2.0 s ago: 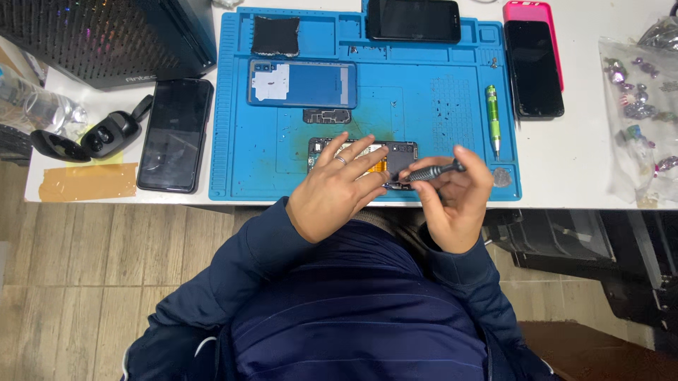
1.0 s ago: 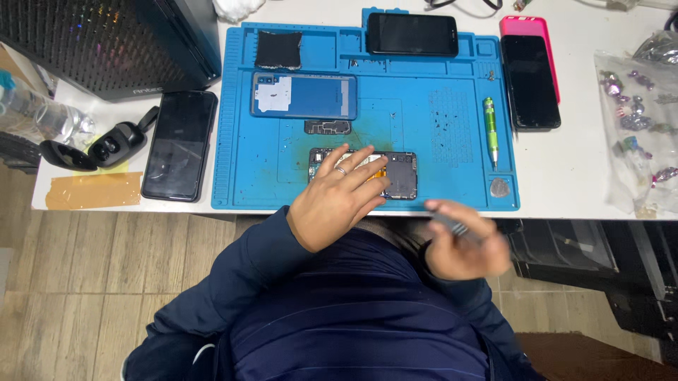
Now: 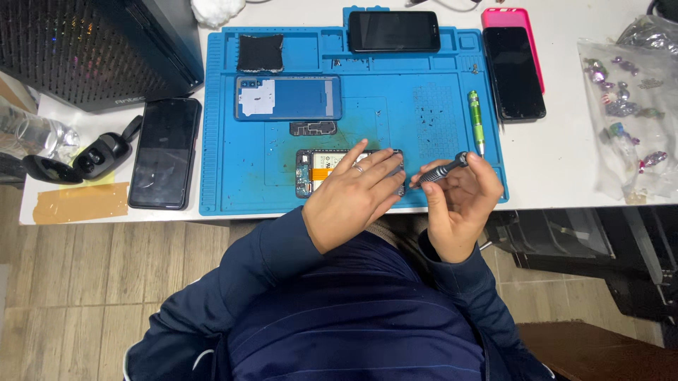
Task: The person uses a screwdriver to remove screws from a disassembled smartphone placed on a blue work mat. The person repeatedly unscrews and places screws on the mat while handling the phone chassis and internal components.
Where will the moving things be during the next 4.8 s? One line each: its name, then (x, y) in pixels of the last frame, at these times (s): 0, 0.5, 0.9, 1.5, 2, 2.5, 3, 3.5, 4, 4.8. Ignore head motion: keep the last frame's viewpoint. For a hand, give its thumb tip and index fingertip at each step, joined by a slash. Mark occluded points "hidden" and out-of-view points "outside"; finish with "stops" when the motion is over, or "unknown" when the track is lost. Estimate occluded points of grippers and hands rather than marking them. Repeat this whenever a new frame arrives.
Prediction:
dark gray precision screwdriver: (438, 173) (436, 171) (428, 174) stops
right hand: (431, 181)/(473, 153) (421, 181)/(463, 154) (438, 181)/(453, 154) (437, 177)/(449, 152) (439, 175)/(446, 150) (419, 180)/(444, 148) (433, 174)/(441, 150) (444, 173)/(448, 152) (428, 182)/(451, 148) (441, 175)/(451, 148)

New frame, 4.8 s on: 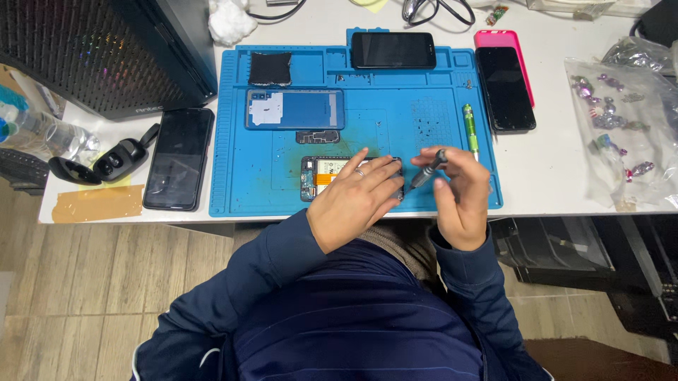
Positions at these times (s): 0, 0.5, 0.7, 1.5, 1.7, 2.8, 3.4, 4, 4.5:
dark gray precision screwdriver: (426, 173) (428, 175) (429, 174) (429, 174) (428, 174) (433, 170) (434, 172) (442, 213) (435, 227)
left hand: (399, 201)/(401, 181) (401, 203)/(402, 180) (400, 202)/(402, 180) (400, 201)/(402, 181) (400, 202)/(403, 182) (400, 205)/(401, 200) (399, 205)/(400, 199) (403, 216)/(401, 199) (404, 210)/(400, 200)
right hand: (438, 179)/(447, 153) (419, 188)/(450, 159) (422, 186)/(450, 158) (437, 183)/(453, 157) (428, 183)/(449, 159) (422, 180)/(456, 148) (424, 182)/(460, 154) (427, 212)/(475, 219) (414, 221)/(424, 210)

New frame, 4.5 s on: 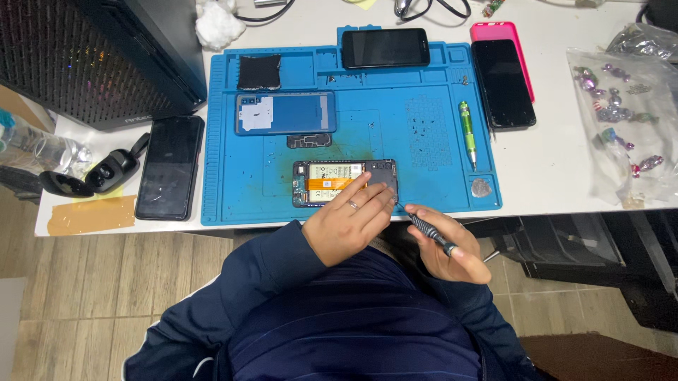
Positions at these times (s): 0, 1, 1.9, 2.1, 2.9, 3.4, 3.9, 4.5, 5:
dark gray precision screwdriver: (430, 232) (441, 213) (432, 191) (437, 190) (432, 175) (435, 181) (434, 178) (431, 212) (395, 248)
right hand: (409, 227)/(418, 214) (430, 214)/(483, 222) (423, 190)/(468, 178) (428, 190)/(473, 180) (422, 181)/(458, 158) (421, 184)/(464, 163) (423, 183)/(463, 161) (412, 209)/(459, 215) (381, 244)/(394, 275)

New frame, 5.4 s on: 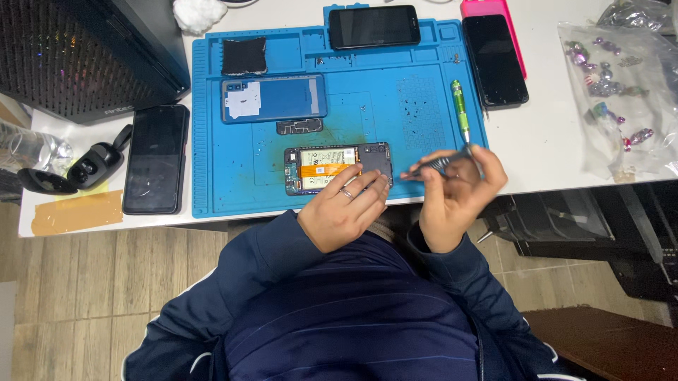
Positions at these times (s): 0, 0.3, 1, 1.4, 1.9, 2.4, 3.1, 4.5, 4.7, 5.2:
dark gray precision screwdriver: (438, 163) (432, 160) (428, 151) (426, 161) (417, 161) stops
right hand: (428, 164)/(473, 147) (422, 163)/(464, 142) (418, 158)/(454, 130) (418, 164)/(454, 140) (417, 170)/(436, 143) (405, 169)/(430, 140) (418, 166)/(438, 135) (414, 168)/(441, 140) (413, 169)/(441, 143) (413, 171)/(436, 143)

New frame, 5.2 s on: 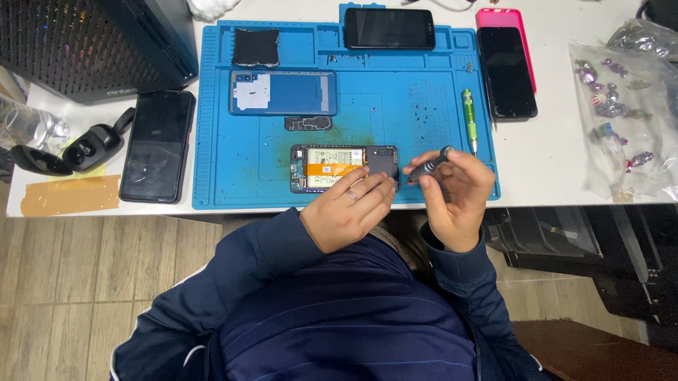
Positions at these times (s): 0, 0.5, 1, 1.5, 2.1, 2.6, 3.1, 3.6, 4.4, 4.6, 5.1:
dark gray precision screwdriver: (426, 167) (421, 164) (422, 165) (424, 166) (427, 165) (445, 148) (447, 135) (472, 126) (450, 149) (447, 148) (442, 150)
left hand: (388, 208)/(394, 194) (388, 208)/(394, 194) (388, 207)/(393, 195) (388, 207)/(393, 194) (388, 207)/(393, 195) (385, 192)/(383, 171) (394, 142)/(385, 140) (382, 113)/(377, 126) (244, 250)/(255, 152) (229, 243)/(249, 143) (228, 234)/(252, 145)
right hand: (424, 177)/(451, 152) (414, 177)/(445, 143) (415, 177)/(447, 143) (416, 176)/(449, 143) (419, 174)/(457, 142) (431, 150)/(490, 129) (441, 132)/(501, 119) (461, 125)/(519, 120) (447, 148)/(495, 131) (443, 150)/(490, 130) (438, 150)/(484, 129)

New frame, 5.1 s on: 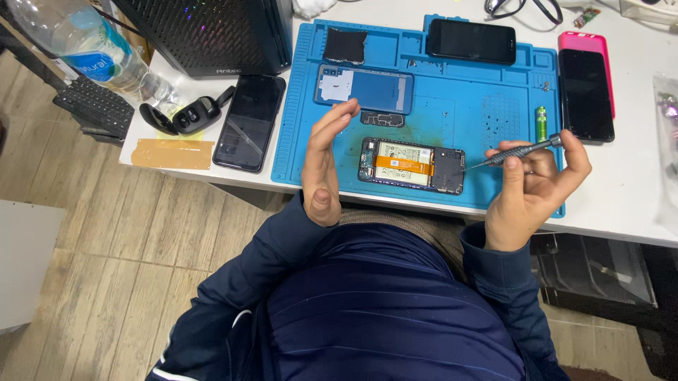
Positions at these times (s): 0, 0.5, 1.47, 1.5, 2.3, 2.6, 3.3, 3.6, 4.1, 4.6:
dark gray precision screwdriver: (515, 153) (516, 152) (466, 165) (464, 167) (464, 156) (462, 161) stops
left hand: (320, 192)/(348, 120) (332, 184)/(359, 123) (424, 205)/(437, 176) (424, 205)/(437, 176) (421, 206)/(436, 175) (420, 207)/(435, 174) (420, 206)/(436, 168) stops
right hand: (511, 152)/(563, 137) (515, 154)/(563, 135) (467, 171)/(494, 141) (468, 172)/(491, 143) (458, 169)/(489, 132) (466, 167)/(487, 132) (455, 172)/(487, 137) (466, 170)/(488, 141) (474, 170)/(488, 139) (474, 168)/(495, 136)

